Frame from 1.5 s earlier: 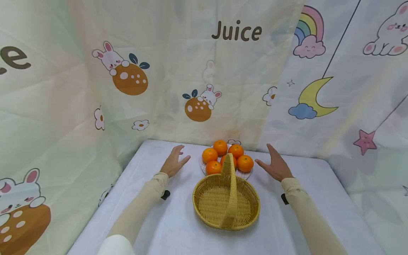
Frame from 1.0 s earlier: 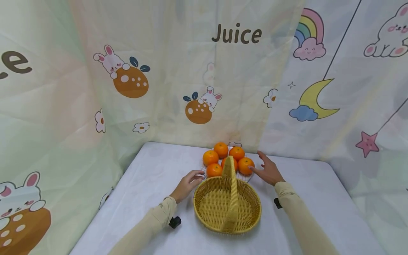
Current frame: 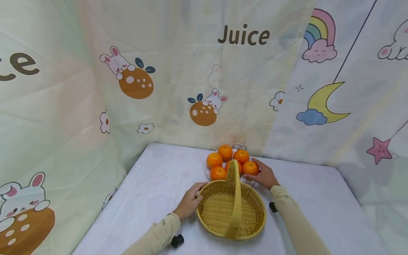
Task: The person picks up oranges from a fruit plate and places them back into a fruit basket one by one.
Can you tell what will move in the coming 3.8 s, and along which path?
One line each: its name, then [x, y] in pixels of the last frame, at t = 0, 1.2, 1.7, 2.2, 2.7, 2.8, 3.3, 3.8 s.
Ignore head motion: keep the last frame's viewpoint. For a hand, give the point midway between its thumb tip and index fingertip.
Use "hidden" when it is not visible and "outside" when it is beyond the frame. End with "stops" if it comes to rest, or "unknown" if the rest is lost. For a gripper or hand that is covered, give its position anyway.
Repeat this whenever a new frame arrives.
orange: [251, 169] [261, 173] [267, 176] [260, 186] [251, 201] [250, 204] [246, 212] [244, 217]
right hand: [250, 168] [262, 171] [266, 175] [258, 186] [250, 201] [249, 203] [245, 211] [239, 217]

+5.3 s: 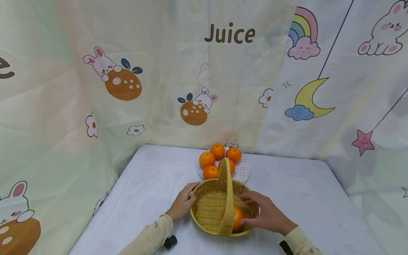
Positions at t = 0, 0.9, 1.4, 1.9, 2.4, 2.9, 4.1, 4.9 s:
orange: [233, 155] [233, 155] [233, 155] [232, 154] [232, 154] [232, 154] [252, 168] [248, 187]
right hand: [241, 210] [248, 178] [242, 160] [238, 153] [234, 152] [234, 152] [254, 166] [251, 187]

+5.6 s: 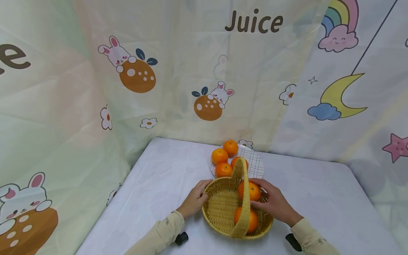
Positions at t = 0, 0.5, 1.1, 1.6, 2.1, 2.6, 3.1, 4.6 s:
orange: [249, 191] [246, 193] [244, 196] stops
right hand: [250, 192] [246, 193] [242, 194] [242, 194] [248, 192] [252, 176] [247, 164] [243, 164]

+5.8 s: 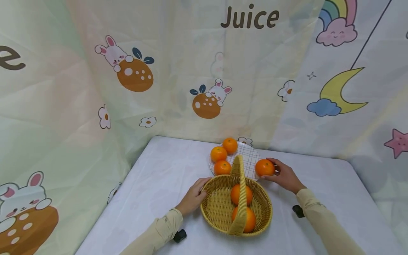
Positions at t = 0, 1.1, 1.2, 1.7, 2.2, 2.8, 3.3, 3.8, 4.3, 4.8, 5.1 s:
orange: [265, 169] [273, 198] [272, 201] [256, 202] [229, 196] [219, 199] [218, 205] [219, 210] stops
right hand: [267, 168] [274, 197] [273, 201] [256, 202] [230, 196] [220, 199] [216, 206] [217, 211] [216, 213] [218, 209] [224, 208]

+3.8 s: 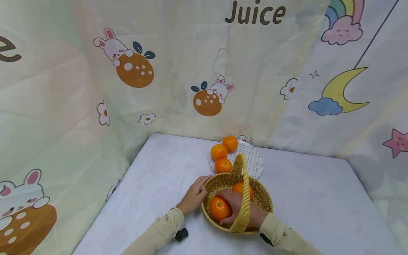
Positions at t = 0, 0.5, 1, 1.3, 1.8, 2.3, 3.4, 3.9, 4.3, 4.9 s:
right hand: [218, 210] [217, 211] [219, 208] [226, 206] [251, 206] [259, 204] [253, 154] [242, 145] [235, 144] [232, 143]

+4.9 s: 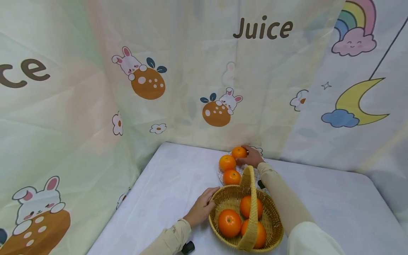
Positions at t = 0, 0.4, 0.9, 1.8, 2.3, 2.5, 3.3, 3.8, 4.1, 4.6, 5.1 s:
orange: [239, 154] [240, 154] [249, 155] [268, 179] [270, 193] [268, 193] [233, 192] [230, 196] [229, 197] [229, 197] [229, 201]
right hand: [241, 153] [242, 153] [251, 154] [270, 178] [272, 192] [270, 193] [236, 192] [232, 196] [230, 198] [228, 198] [228, 201]

